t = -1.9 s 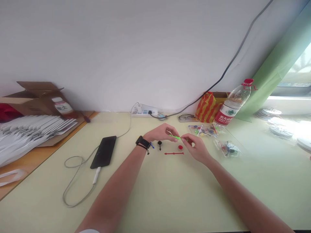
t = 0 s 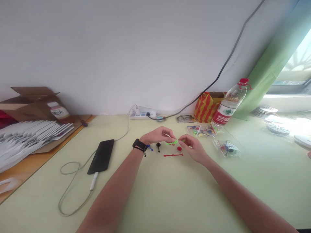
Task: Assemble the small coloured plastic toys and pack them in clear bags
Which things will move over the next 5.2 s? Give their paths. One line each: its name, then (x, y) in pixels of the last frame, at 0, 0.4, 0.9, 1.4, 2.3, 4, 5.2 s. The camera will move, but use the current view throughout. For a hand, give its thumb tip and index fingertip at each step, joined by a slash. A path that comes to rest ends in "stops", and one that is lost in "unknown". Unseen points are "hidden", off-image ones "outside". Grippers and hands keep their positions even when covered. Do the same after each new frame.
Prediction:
green plastic toy: (176, 141) (172, 138) (171, 136) (154, 122) (171, 144) (167, 139) (167, 139)
red plastic toy disc: (179, 149) (179, 149) hidden hidden hidden hidden (170, 154)
red plastic arrow stick: (173, 155) (173, 155) (173, 155) (171, 156) (178, 147) hidden (170, 154)
left hand: (176, 144)/(175, 142) (172, 139)/(175, 137) (171, 137)/(172, 135) (153, 123)/(155, 119) (163, 140)/(166, 138) (201, 151)/(197, 155) (170, 155)/(174, 151)
right hand: (179, 142)/(179, 143) (182, 140)/(180, 132) (177, 148)/(184, 156) (175, 154)/(175, 158) (181, 148)/(180, 149) unknown

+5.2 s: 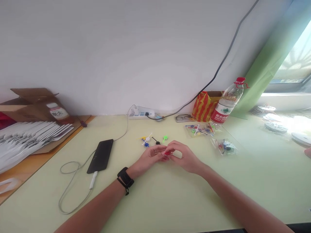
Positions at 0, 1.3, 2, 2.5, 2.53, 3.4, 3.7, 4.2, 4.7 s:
red plastic arrow stick: (168, 153) (166, 155) (166, 156) (164, 155) (164, 155) (161, 156) stops
clear plastic bag: hidden hidden hidden hidden hidden (169, 133) (166, 146) (167, 172) (165, 170)
left hand: (168, 154)/(171, 150) (169, 161)/(167, 159) (165, 161)/(170, 158) (164, 160)/(170, 157) (164, 159)/(169, 157) (159, 148)/(157, 135) (159, 146)/(159, 141) (154, 142)/(162, 150) (161, 151)/(160, 152)
right hand: (169, 155)/(165, 155) (172, 144)/(176, 151) (169, 138)/(170, 141) (163, 118)/(163, 120) (163, 118)/(164, 120) (181, 135)/(186, 134) (174, 142)/(175, 140) (173, 150)/(177, 156) (173, 151)/(174, 153)

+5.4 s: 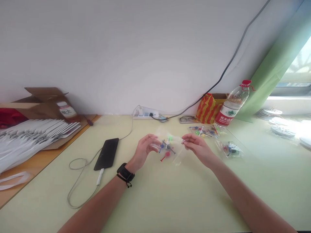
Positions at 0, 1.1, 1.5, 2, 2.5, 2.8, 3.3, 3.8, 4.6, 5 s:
green plastic toy: (170, 138) (170, 138) (170, 138) (170, 138) (170, 138) (170, 138) (170, 138) (170, 138) (169, 117) (160, 130)
clear plastic bag: (170, 148) (170, 143) (171, 135) (167, 125) (161, 118) (166, 120) (161, 125) (157, 130) stops
left hand: (155, 137)/(158, 141) (161, 139)/(165, 135) (162, 133)/(166, 128) (161, 112)/(169, 117) (154, 108)/(159, 110) (171, 139)/(173, 114) (162, 135)/(166, 115) (155, 136)/(154, 125) (153, 127)/(161, 128) (155, 131)/(163, 128)
right hand: (184, 143)/(182, 139) (181, 142)/(183, 144) (186, 131)/(181, 132) (181, 119)/(165, 122) (174, 121)/(157, 120) (175, 108)/(158, 120) (173, 110)/(167, 121) (169, 133)/(167, 134) (176, 115)/(175, 116) (174, 122)/(169, 122)

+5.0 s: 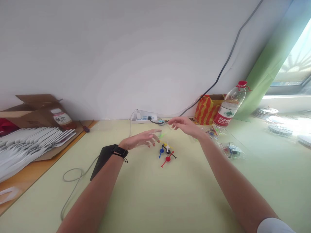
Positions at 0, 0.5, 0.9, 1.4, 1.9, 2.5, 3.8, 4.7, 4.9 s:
green plastic toy: (160, 135) (148, 139) (147, 140) (151, 142) (154, 143) (151, 141) stops
white plastic toy: (168, 147) (168, 145) (169, 126) (163, 130) (160, 135) (152, 138) (153, 138) hidden hidden
yellow plastic toy: (166, 145) (166, 145) (166, 145) (166, 145) (166, 145) (166, 145) (176, 114) (169, 131) (162, 132)
left hand: (154, 135)/(162, 132) (149, 130)/(157, 128) (150, 132)/(158, 131) (154, 133)/(162, 130) (157, 133)/(166, 131) (151, 125)/(161, 135) (154, 133)/(157, 135) (156, 135)/(159, 137) (157, 135)/(159, 138)
right hand: (173, 126)/(168, 126) (167, 151)/(165, 149) (174, 123)/(173, 122) (167, 124)/(169, 126) (164, 124)/(164, 129) (171, 120)/(167, 120) (183, 112)/(184, 114) (172, 127)/(173, 127) (171, 131)/(169, 126)

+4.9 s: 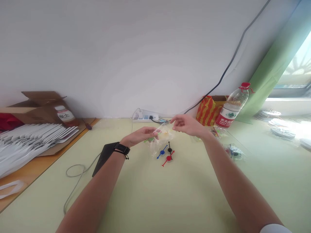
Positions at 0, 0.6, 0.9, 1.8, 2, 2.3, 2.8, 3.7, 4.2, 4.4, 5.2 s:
black plastic toy: (170, 150) (170, 150) (170, 150) (178, 118) (171, 129) (172, 123) (173, 124) (170, 132) (171, 127) (168, 128) (166, 137)
yellow plastic toy: (164, 131) (167, 143) (155, 139) (158, 142) (160, 142) (159, 143) (161, 142) (160, 141) (161, 144) (163, 143) (165, 140)
clear plastic bag: (159, 140) (160, 142) (159, 135) (159, 135) (160, 137) (163, 135) stops
left hand: (158, 134)/(160, 137) (159, 137)/(163, 135) (153, 129)/(156, 127) (157, 134)/(159, 130) (159, 134)/(161, 130) (159, 134)/(162, 130) (159, 133)/(162, 129) (159, 131)/(162, 128) (161, 132)/(164, 130) (162, 131)/(164, 129) (161, 138)/(164, 127)
right hand: (172, 130)/(171, 125) (175, 140)/(171, 134) (174, 122)/(174, 124) (184, 115)/(185, 115) (175, 125)/(175, 124) (177, 120)/(176, 121) (177, 119)/(177, 120) (175, 128)/(177, 130) (175, 124)/(176, 125) (173, 124)/(172, 126) (173, 128)/(167, 119)

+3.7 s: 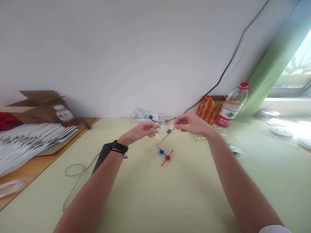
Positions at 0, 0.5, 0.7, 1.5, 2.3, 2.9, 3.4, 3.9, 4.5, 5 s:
green plastic toy: hidden hidden hidden hidden (157, 131) (159, 135) (173, 133) (160, 133) hidden hidden
black plastic toy: (169, 131) (170, 126) (168, 128) (165, 136) (163, 126) (164, 132) (174, 131) (165, 130) (154, 124) (152, 126)
yellow plastic toy: (159, 140) (160, 143) (162, 142) (164, 140) (164, 128) (166, 135) (176, 133) (167, 135) (157, 132) (154, 132)
clear plastic bag: (162, 135) (163, 135) (162, 134) (162, 134) (156, 121) (162, 128) (171, 127) (164, 124) (153, 122) (152, 122)
left hand: (159, 131)/(161, 128) (161, 132)/(164, 129) (161, 130)/(164, 128) (160, 138)/(164, 126) (157, 119)/(160, 118) (164, 127)/(166, 123) (166, 134)/(165, 124) unknown
right hand: (175, 128)/(176, 130) (174, 123)/(175, 125) (173, 124)/(171, 125) (172, 128)/(166, 119) (168, 130)/(171, 133) (167, 123)/(167, 122) (173, 120)/(174, 121) (171, 115)/(172, 115) (175, 118)/(176, 127) (175, 120)/(177, 124)

